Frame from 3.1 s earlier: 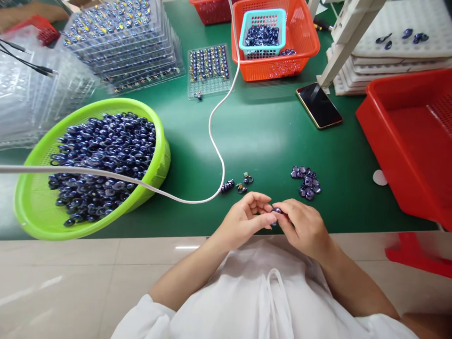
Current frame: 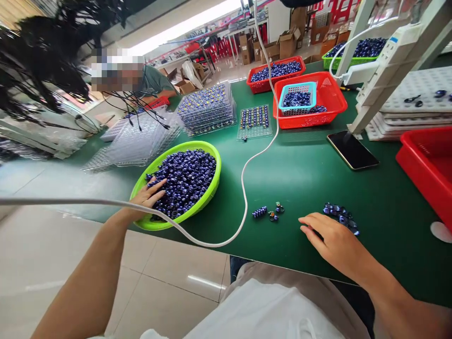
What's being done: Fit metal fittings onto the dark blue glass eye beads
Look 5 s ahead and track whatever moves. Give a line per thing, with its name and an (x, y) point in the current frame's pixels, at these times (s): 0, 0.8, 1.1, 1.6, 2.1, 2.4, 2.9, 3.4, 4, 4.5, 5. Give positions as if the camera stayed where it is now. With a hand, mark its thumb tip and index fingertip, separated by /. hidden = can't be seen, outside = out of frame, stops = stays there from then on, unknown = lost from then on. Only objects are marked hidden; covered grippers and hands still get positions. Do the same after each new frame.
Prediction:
metal fitting with blue eye tip: (279, 207) (287, 216) (301, 235) (307, 248) (302, 236) (308, 247) (315, 247) (304, 246) (291, 250) (300, 249) (304, 245)
dark blue bead shell: (255, 215) (255, 215) (255, 215) (255, 215) (255, 215) (255, 215) (251, 217) (247, 219) (284, 227) (298, 237) (300, 240)
left hand: (164, 191)/(168, 181) (203, 204)/(208, 194) (294, 248)/(294, 225) (310, 258)/(307, 228) (304, 245)/(295, 217) (314, 260)/(307, 222) (271, 230)/(273, 214) (252, 214)/(258, 213) (287, 228)/(290, 224) (303, 243)/(303, 233) (301, 244)/(307, 238)
right hand: (307, 226)/(298, 224) (294, 213)/(288, 215) (309, 233)/(305, 231) (318, 262)/(302, 239) (309, 253)/(303, 243) (315, 249)/(310, 243) (320, 248)/(317, 255) (308, 246)/(307, 252) (299, 252)/(296, 252) (308, 255)/(304, 253) (306, 241)/(307, 248)

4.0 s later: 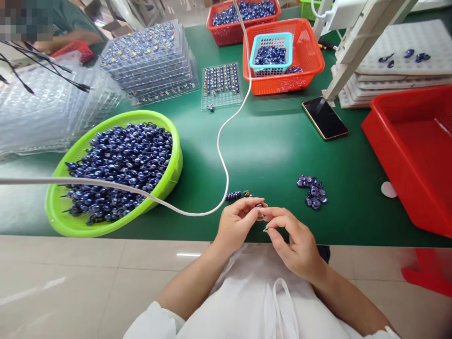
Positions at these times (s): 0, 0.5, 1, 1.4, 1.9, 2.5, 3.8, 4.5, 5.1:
metal fitting with blue eye tip: (266, 230) (275, 227) (278, 222) (279, 227) (275, 224) (270, 219) (273, 227) (278, 226) (275, 222)
dark blue bead shell: (259, 205) (273, 214) (275, 216) (275, 218) (276, 216) (271, 213) (276, 217) stops
left hand: (262, 207)/(265, 202) (278, 220)/(278, 209) (276, 221)/(282, 214) (276, 225)/(278, 217) (275, 222)/(282, 216) (273, 215)/(272, 211) (277, 217)/(277, 215) (279, 220)/(278, 214) (278, 221)/(279, 215)
right hand: (274, 230)/(271, 231) (283, 230)/(279, 231) (281, 218)/(282, 224) (279, 220)/(282, 225) (276, 217)/(282, 223) (282, 222)/(280, 218) (288, 227)/(272, 227) (288, 226)/(282, 221) (285, 223)/(279, 220)

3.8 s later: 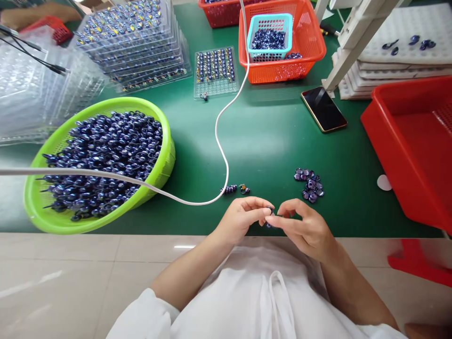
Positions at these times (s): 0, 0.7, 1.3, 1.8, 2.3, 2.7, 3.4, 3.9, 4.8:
metal fitting with blue eye tip: (269, 221) (274, 220) (271, 217) (273, 218) (275, 217) (271, 214) (270, 209) stops
dark blue bead shell: (272, 211) (273, 210) (274, 210) (275, 211) (276, 212) (275, 209) (273, 204) stops
dark blue oval cap: hidden hidden hidden hidden hidden (306, 194) (297, 196) (298, 196) (278, 207)
left hand: (273, 211)/(273, 209) (275, 214)/(274, 207) (274, 215)/(275, 209) (272, 215)/(275, 210) (272, 216)/(277, 212) (271, 210)/(274, 206) (271, 205)/(270, 202) stops
right hand: (284, 221)/(268, 222) (284, 219)/(278, 215) (281, 216)/(275, 214) (279, 214)/(276, 214) (278, 212)/(276, 213) (309, 199)/(307, 196) (300, 197)/(299, 195) (304, 200)/(299, 196) (280, 212)/(280, 210)

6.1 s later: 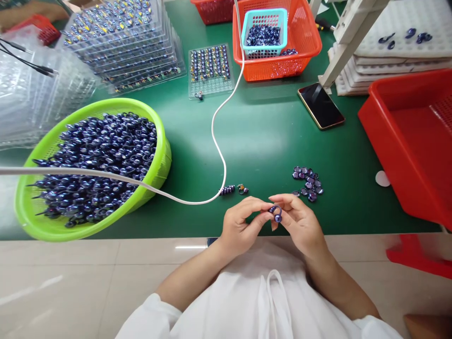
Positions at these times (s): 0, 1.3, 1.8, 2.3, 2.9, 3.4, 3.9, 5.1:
metal fitting with blue eye tip: (278, 218) (270, 222) hidden hidden (267, 235) (216, 236) hidden hidden
metal fitting with blue eye tip: (243, 189) (243, 189) (243, 189) (243, 189) (243, 189) (243, 189) hidden (270, 213)
dark blue bead shell: (272, 209) (275, 213) (274, 220) (270, 221) (270, 224) (216, 229) hidden hidden
dark blue oval cap: (274, 208) (277, 213) (276, 218) (273, 220) (273, 221) (217, 228) hidden hidden
left hand: (270, 215)/(277, 210) (274, 212)/(271, 214) (285, 233)/(285, 210) (281, 230)/(281, 216) (266, 227)/(267, 218) (212, 231)/(211, 236) (75, 179)/(66, 168) (268, 210)/(263, 209)
right hand: (275, 211)/(271, 202) (277, 215)/(272, 205) (278, 223)/(270, 220) (273, 227)/(266, 221) (273, 225)/(267, 223) (244, 226)/(230, 209) (248, 195)/(249, 201) (269, 217)/(264, 210)

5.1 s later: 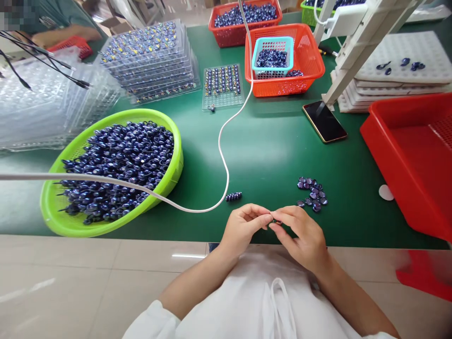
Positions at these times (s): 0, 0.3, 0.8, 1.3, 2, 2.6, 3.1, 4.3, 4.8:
dark blue bead shell: (228, 198) (228, 198) (223, 200) (240, 205) (266, 211) (270, 219) (271, 217) (269, 215) (274, 214)
left hand: (274, 217)/(269, 217) (273, 218)/(263, 215) (231, 201)/(230, 193) (236, 207)/(237, 201) (268, 216)/(269, 210) (268, 223)/(273, 217) (270, 227)/(274, 217) (271, 218)/(270, 215) (271, 220)/(278, 213)
right hand: (275, 224)/(270, 217) (278, 220)/(272, 217) (282, 220)/(278, 221) (279, 220)/(276, 225) (280, 224)/(278, 226) (275, 220)/(276, 225) (274, 220)/(278, 225) (274, 226)/(268, 224) (282, 221)/(279, 224)

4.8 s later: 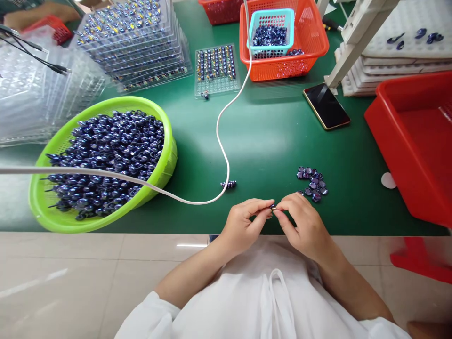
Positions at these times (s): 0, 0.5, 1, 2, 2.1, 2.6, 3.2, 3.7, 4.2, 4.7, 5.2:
metal fitting with blue eye tip: (273, 209) (273, 210) (267, 211) (271, 213) (271, 213) (271, 214) (273, 216) (271, 200) (269, 204) (267, 208) (273, 214)
left hand: (269, 211)/(277, 204) (273, 214)/(276, 205) (268, 206)/(269, 205) (270, 211)/(274, 205) (269, 211)/(273, 205) (269, 213)/(273, 209) (268, 215)/(277, 213) (275, 199)/(275, 196) (270, 201)/(271, 196) (269, 205)/(270, 200) (265, 211)/(278, 203)
right hand: (280, 212)/(278, 215) (277, 208)/(282, 215) (281, 219)/(265, 224) (280, 211)/(275, 208) (279, 212)/(274, 209) (280, 212)/(274, 209) (276, 212)/(274, 212) (302, 195)/(297, 193) (276, 212)/(278, 202) (276, 212)/(273, 205) (276, 210)/(274, 204)

